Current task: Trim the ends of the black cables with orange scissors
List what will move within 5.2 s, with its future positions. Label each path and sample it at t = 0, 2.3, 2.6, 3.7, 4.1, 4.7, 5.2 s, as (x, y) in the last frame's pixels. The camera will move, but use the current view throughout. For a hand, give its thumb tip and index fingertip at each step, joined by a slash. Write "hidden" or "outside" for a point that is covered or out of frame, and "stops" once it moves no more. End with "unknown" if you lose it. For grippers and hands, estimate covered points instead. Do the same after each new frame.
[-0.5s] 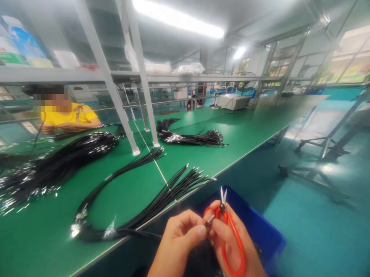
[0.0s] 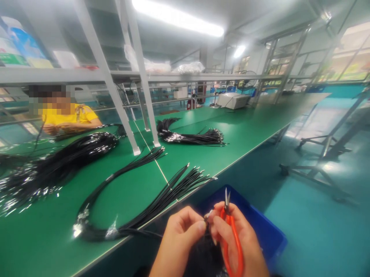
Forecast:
orange scissors: (230, 228) hidden (239, 235) (267, 223) (256, 235) (252, 234) (240, 236)
black cable: (206, 220) (196, 214) (198, 214) hidden hidden hidden hidden
black cable: hidden hidden hidden (171, 199) (219, 218) (222, 227) (218, 223)
left hand: (207, 222)/(200, 230) (198, 214)/(196, 225) (204, 219)/(202, 228) (172, 200)/(174, 197) (216, 220)/(220, 226) (221, 229)/(221, 238) (219, 217)/(218, 227)

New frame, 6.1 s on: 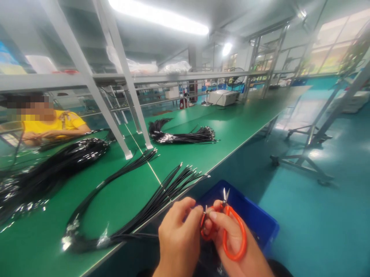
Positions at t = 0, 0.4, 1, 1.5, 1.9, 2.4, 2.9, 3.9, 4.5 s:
orange scissors: (228, 220) (227, 218) (227, 226) (215, 227) (214, 233) (212, 240) (216, 242) (226, 230) (222, 223)
black cable: (204, 217) (203, 215) (201, 214) (198, 213) (193, 210) (198, 212) (195, 210) (201, 210) (205, 216)
left hand: (196, 211)/(202, 209) (202, 217)/(207, 224) (202, 216)/(202, 224) (199, 215)/(200, 220) (193, 211)/(195, 212) (196, 214)/(200, 218) (193, 211)/(197, 212) (198, 211)/(202, 214) (202, 216)/(207, 225)
right hand: (212, 210)/(215, 205) (211, 205)/(211, 207) (208, 209)/(210, 204) (211, 216)/(206, 215) unknown

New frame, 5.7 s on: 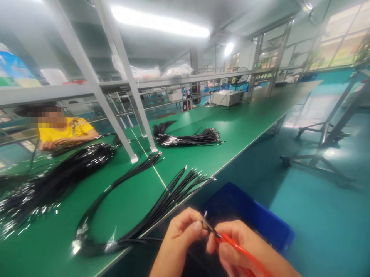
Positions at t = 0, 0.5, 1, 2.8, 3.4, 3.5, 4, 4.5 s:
orange scissors: (232, 243) (243, 253) hidden hidden (238, 250) (251, 234) (256, 223) (257, 231)
black cable: (203, 221) (207, 222) (210, 220) (206, 224) (207, 218) (227, 236) hidden hidden
black cable: hidden hidden hidden hidden hidden hidden (172, 210) (227, 222)
left hand: (204, 222)/(204, 229) (206, 225)/(206, 228) (207, 225)/(207, 230) (208, 225)/(202, 230) (210, 225)/(210, 229) (222, 236)/(225, 240) (166, 210)/(169, 213) (220, 221)/(227, 224)
right hand: (217, 243)/(210, 248) (241, 265)/(222, 261) unknown

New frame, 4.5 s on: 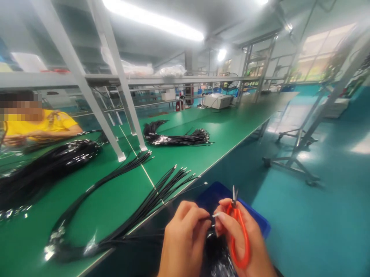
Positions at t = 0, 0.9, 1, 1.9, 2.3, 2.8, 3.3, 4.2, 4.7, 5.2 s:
orange scissors: (238, 225) (226, 228) (223, 229) (223, 228) (222, 227) (221, 225) (219, 226) (218, 232) (214, 244) (206, 244)
black cable: (211, 219) (204, 226) (203, 225) (203, 220) (200, 221) (200, 220) (197, 222) (196, 221) (188, 215) (191, 216)
left hand: (205, 218)/(211, 220) (208, 227)/(203, 228) (208, 222)/(202, 222) (203, 216)/(198, 222) (202, 214)/(197, 220) (191, 217)/(198, 213) (197, 227)/(200, 233) (197, 227)/(194, 234) (189, 215)/(188, 220) (190, 219)/(191, 220)
right hand: (217, 209)/(220, 204) (208, 218)/(211, 213) (206, 218)/(210, 216) (207, 219)/(209, 214) (205, 218)/(207, 214) (204, 216)/(207, 210) (203, 215)/(204, 212) (198, 215)/(203, 214) (196, 238)/(196, 231) (187, 244)/(194, 251)

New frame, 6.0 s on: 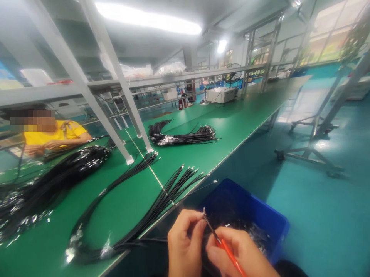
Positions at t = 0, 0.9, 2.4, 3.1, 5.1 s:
orange scissors: (224, 247) (238, 234) (236, 231) (236, 245) hidden
black cable: (204, 215) (208, 211) (213, 222) (202, 218) hidden
left hand: (203, 219)/(208, 220) (206, 213)/(210, 217) (213, 224)/(212, 233) (202, 221)/(203, 227) (177, 215)/(182, 212)
right hand: (200, 250)/(214, 255) (218, 235)/(222, 225) (213, 218)/(218, 219) (216, 253)/(210, 244) unknown

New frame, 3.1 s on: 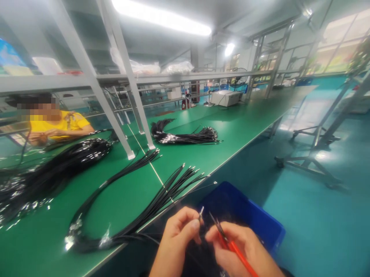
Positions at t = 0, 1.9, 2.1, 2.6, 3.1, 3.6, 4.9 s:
orange scissors: (232, 245) hidden (254, 231) (261, 226) (256, 231) (241, 230) (238, 224)
black cable: hidden (175, 204) (171, 207) (227, 217) (225, 223) (219, 222) (213, 219)
left hand: (201, 219)/(201, 225) (174, 213)/(179, 211) (165, 210)/(169, 209) (219, 220)/(225, 222) (218, 231)/(226, 233) (219, 223)/(220, 221) (213, 226)/(216, 225)

